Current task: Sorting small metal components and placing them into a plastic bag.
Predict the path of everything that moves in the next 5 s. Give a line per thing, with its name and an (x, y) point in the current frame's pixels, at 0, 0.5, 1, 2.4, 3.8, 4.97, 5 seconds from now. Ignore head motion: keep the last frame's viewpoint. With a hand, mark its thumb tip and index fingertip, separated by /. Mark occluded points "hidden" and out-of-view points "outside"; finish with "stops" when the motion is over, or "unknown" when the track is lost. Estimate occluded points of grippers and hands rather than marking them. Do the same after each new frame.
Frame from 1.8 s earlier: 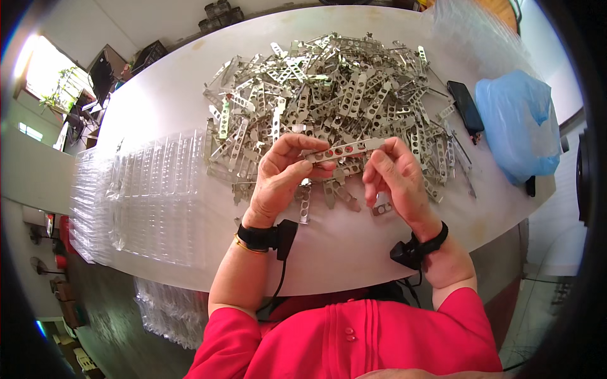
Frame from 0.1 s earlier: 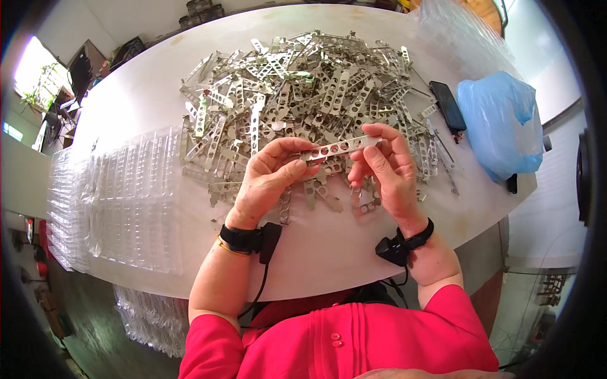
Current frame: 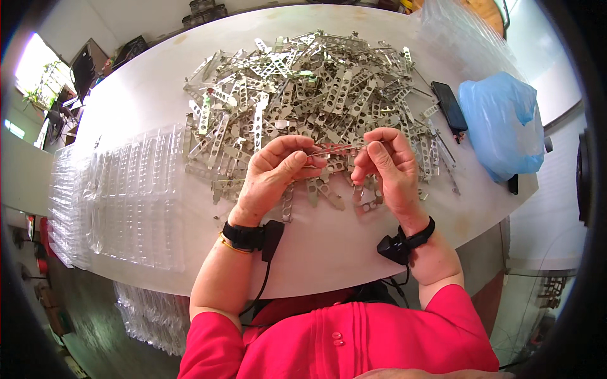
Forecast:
perforated metal strip: (338, 149) (337, 154) (337, 154) (314, 247) (314, 242) stops
perforated metal strip: hidden hidden hidden (300, 151) (283, 151) (304, 148) (306, 148)
left hand: (301, 153)/(309, 140) (293, 143)/(308, 148) (290, 142)/(307, 149) (278, 141)/(282, 138) (284, 151)/(283, 137) (284, 140)/(286, 121) (285, 141)/(287, 122)
right hand: (375, 146)/(367, 135) (385, 138)/(365, 147) (389, 141)/(362, 143) (328, 233)/(324, 225) (329, 187)/(321, 188) (337, 169)/(332, 156) (339, 164)/(336, 152)

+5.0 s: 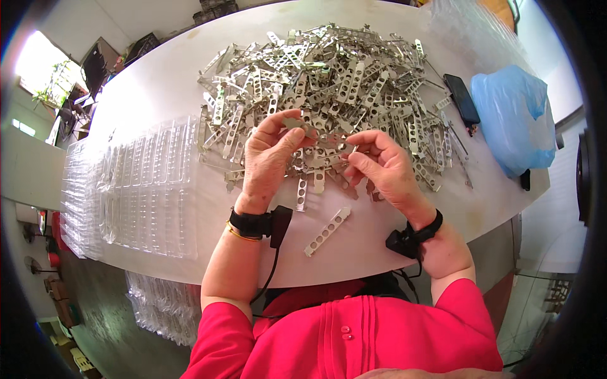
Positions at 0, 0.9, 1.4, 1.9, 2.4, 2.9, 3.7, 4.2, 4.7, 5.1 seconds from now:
perforated metal strip: (321, 136) (334, 133) (332, 133) (326, 138) (327, 139) (324, 149) (322, 149) (322, 148) (338, 167) (325, 162)
left hand: (299, 130)/(301, 111) (300, 132)/(313, 117) (298, 127)/(311, 114) (293, 124)/(306, 131) (292, 126)/(305, 133) (289, 128)/(308, 124) (300, 135)/(317, 121) (302, 134)/(317, 123) (326, 147)/(338, 138) (311, 138)/(325, 124)
right hand: (353, 153)/(350, 141) (370, 145)/(367, 131) (369, 147)/(367, 136) (370, 143)/(361, 163) (372, 143)/(362, 171) (355, 160)/(356, 163) (346, 181)/(361, 169) (363, 155)/(359, 153) (347, 173)/(348, 175) (344, 190)/(345, 193)

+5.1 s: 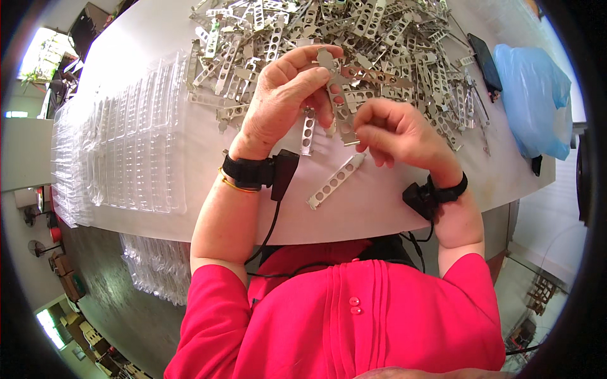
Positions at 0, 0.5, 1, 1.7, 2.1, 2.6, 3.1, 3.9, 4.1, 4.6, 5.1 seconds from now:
perforated metal strip: (337, 180) (333, 183) (344, 151) (336, 138) (336, 142) (354, 126) (374, 113) stops
perforated metal strip: (339, 99) (333, 106) (337, 128) (324, 136) (332, 145) (350, 105) (346, 104) (355, 110) stops
left hand: (323, 68)/(340, 55) (332, 77)/(336, 67) (339, 93)/(343, 99) (355, 115)/(355, 124) (351, 107)/(351, 114) (350, 85)/(355, 91) (345, 86)/(343, 70) (350, 88)/(351, 84) (352, 86)/(356, 88) stops
right hand: (359, 133)/(360, 137) (359, 170)/(348, 158) (366, 145)/(359, 138) (376, 120)/(367, 113) (374, 110)/(368, 100) (353, 128)/(363, 119) (373, 108)/(379, 115) (375, 104)/(382, 107) stops

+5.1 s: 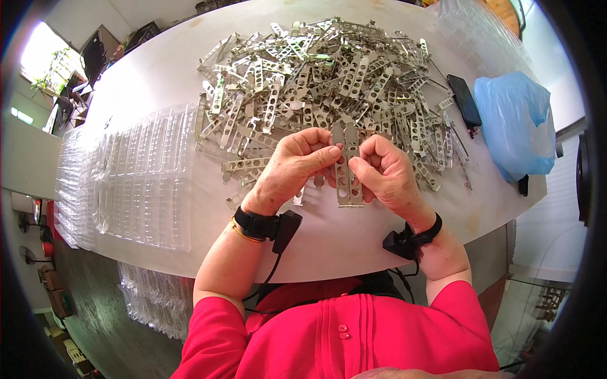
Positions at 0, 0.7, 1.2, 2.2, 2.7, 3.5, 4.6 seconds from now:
left hand: (337, 147)/(340, 147) (336, 149)/(340, 146) (337, 150)/(339, 147) (340, 150)/(343, 149) (336, 149)/(339, 138) (328, 142)/(328, 130) (330, 142)/(329, 132)

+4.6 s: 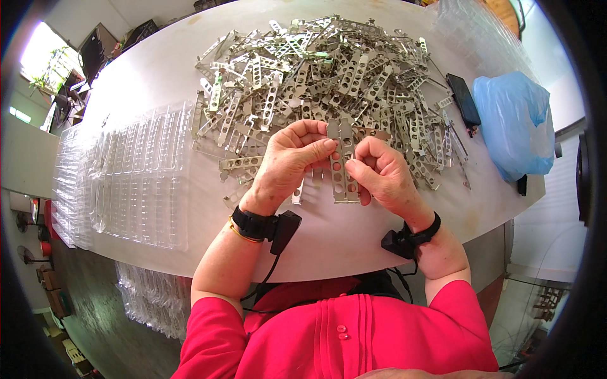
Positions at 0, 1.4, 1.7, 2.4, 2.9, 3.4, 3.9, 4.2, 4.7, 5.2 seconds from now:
perforated metal strip: (349, 161) (348, 162) (349, 161) (358, 155) (348, 156) (346, 156) (341, 162) (342, 160) (335, 161) (335, 171)
left hand: (329, 140)/(328, 130) (329, 141)/(327, 130) (329, 141)/(328, 129) (323, 134)/(316, 134) (328, 139)/(321, 138) (334, 142)/(328, 137) (331, 142)/(325, 128) (331, 143)/(325, 129) (339, 144)/(333, 128) (341, 149)/(336, 134)
right hand: (351, 163)/(359, 168) (351, 164)/(358, 169) (350, 165)/(357, 169) (360, 155)/(367, 159) (351, 160)/(353, 164) (349, 157)/(351, 162) (344, 163)/(348, 169) (344, 162)/(347, 169) (338, 162)/(340, 169) (353, 151)/(354, 144)

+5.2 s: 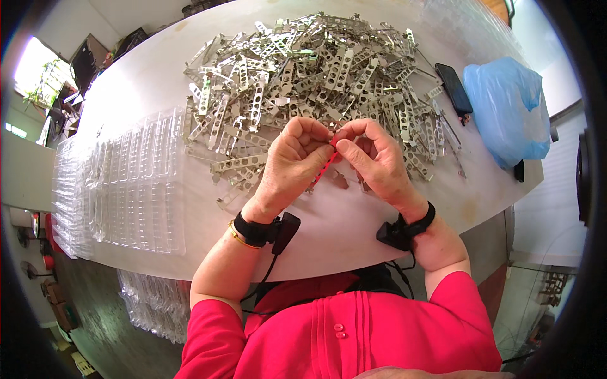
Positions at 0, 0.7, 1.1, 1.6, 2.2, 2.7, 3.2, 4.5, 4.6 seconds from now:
perforated metal strip: (324, 167) (349, 130) (352, 124) (348, 126) (337, 121) (335, 121) (343, 131) (332, 122) (326, 117)
perforated metal strip: (322, 167) (340, 139) (348, 135) (346, 131) (336, 127) (334, 127) (341, 135) (330, 125) (324, 121)
left hand: (330, 145)/(324, 130) (308, 130)/(310, 117) (336, 157)/(327, 120) (322, 145)/(321, 120) (307, 132)/(309, 121) (306, 132)/(308, 123) (315, 138)/(317, 128) (323, 142)/(327, 136) (319, 137)/(322, 134)
right hand: (341, 146)/(343, 139) (384, 115)/(378, 110) (391, 109)/(385, 105) (386, 113)/(381, 108) (381, 115)/(369, 109) (380, 117)/(368, 112) (359, 132)/(358, 124) (374, 112)/(374, 102) (416, 79)/(412, 75)

